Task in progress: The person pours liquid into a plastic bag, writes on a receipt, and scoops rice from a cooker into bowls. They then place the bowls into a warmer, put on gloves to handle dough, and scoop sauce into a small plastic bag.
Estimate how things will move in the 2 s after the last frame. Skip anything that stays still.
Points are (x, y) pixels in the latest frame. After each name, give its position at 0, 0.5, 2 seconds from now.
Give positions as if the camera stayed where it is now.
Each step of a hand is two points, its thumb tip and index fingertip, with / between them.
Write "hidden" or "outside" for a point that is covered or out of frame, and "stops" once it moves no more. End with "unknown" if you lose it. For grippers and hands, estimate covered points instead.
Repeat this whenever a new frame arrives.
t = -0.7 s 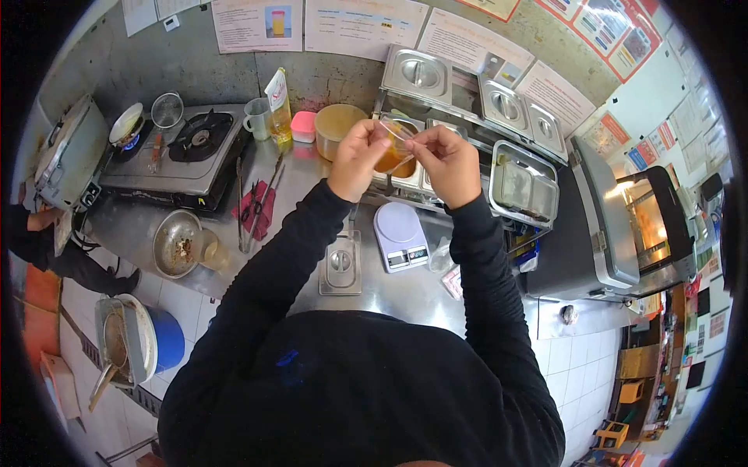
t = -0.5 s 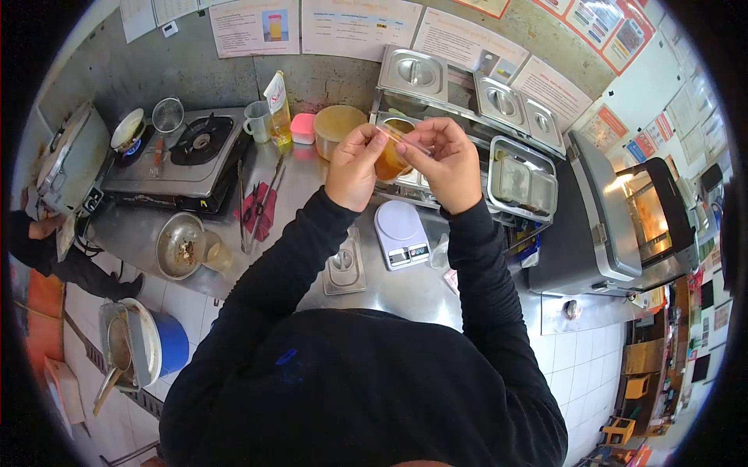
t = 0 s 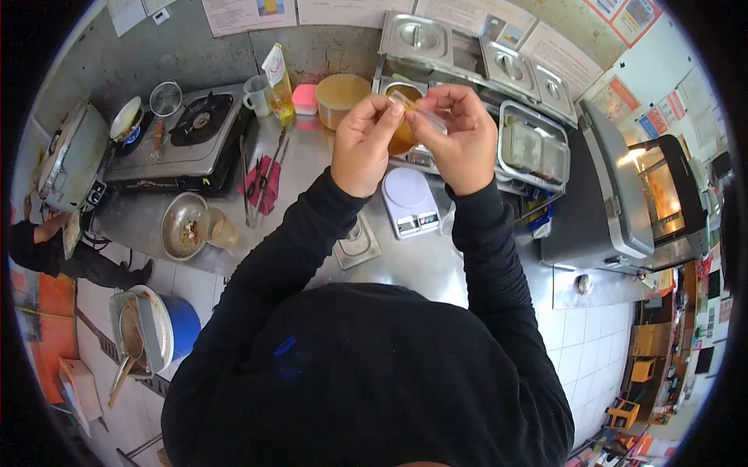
small plastic bag of orange sauce: (409, 125) (414, 141) (419, 241)
left hand: (396, 108)/(403, 110) (404, 121)/(410, 121) (391, 211)/(394, 210)
right hand: (411, 114)/(428, 95) (434, 150)/(445, 133) (401, 210)/(399, 212)

